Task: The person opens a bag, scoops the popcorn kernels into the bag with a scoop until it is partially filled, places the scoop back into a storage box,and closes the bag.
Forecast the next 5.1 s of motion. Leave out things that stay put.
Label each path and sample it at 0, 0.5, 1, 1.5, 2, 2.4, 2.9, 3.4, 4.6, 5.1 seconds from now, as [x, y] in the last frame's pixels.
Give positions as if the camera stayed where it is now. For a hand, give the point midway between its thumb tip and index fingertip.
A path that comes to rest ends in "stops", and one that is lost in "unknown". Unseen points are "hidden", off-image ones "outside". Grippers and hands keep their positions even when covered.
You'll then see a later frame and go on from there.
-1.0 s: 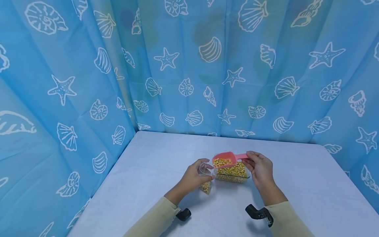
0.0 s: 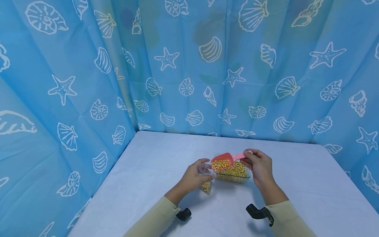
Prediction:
pink plastic scoop: [225, 161] [225, 161] [224, 161] [224, 160] [224, 160] [224, 159] [225, 158] [239, 161] [242, 167] [239, 168]
right hand: [245, 149] [244, 148] [244, 147] [243, 146] [242, 145] [242, 145] [243, 142] [257, 145] [259, 154] [257, 159]

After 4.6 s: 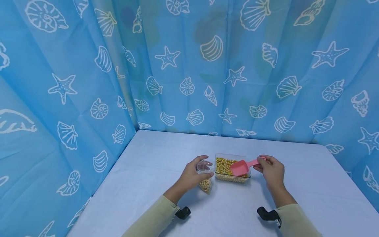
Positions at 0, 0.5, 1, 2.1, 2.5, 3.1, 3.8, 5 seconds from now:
pink plastic scoop: [242, 167] [240, 168] [238, 169] [235, 162] [233, 159] [229, 159] [227, 162] [225, 162]
right hand: [260, 154] [258, 159] [256, 162] [257, 156] [255, 152] [250, 151] [247, 150] [245, 147]

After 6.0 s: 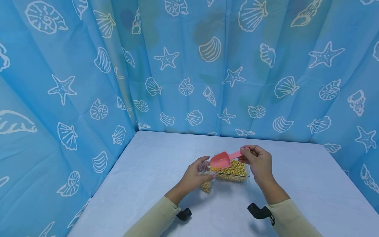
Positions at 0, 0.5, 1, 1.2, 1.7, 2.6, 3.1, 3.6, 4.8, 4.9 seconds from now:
pink plastic scoop: [223, 160] [223, 160] [233, 155] [237, 155] [244, 160] [241, 162] [239, 164] [237, 165] [236, 162] [236, 161]
right hand: [242, 146] [242, 145] [253, 142] [257, 144] [260, 148] [259, 152] [257, 155] [254, 156] [256, 154] [256, 153]

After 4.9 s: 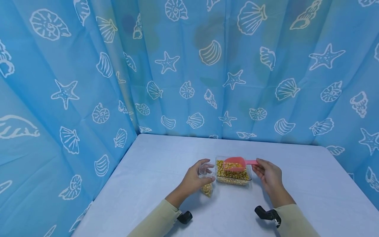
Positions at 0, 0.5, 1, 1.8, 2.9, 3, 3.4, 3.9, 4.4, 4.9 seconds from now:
pink plastic scoop: [237, 164] [234, 161] [229, 161] [225, 163] stops
right hand: [257, 156] [253, 152] [249, 151] [244, 150] [242, 147] [242, 147] [242, 148] [242, 147] stops

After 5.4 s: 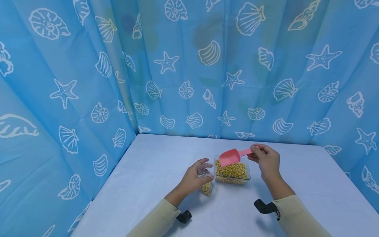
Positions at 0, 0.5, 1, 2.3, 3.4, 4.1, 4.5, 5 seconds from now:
pink plastic scoop: [233, 157] [239, 164] [237, 166] [235, 163] [231, 159] [227, 163] stops
right hand: [252, 144] [256, 149] [254, 154] [253, 158] [251, 151] [246, 150] [245, 150] [243, 149]

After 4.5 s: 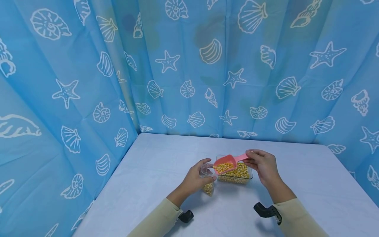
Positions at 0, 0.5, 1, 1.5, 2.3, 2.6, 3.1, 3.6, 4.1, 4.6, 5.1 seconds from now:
pink plastic scoop: [228, 163] [227, 163] [226, 163] [226, 163] [225, 161] [225, 161] [224, 161] [223, 161] [230, 157] [237, 156] [241, 159]
right hand: [247, 149] [245, 148] [244, 148] [243, 146] [242, 145] [241, 145] [239, 144] [238, 144] [247, 140] [256, 143] [260, 149]

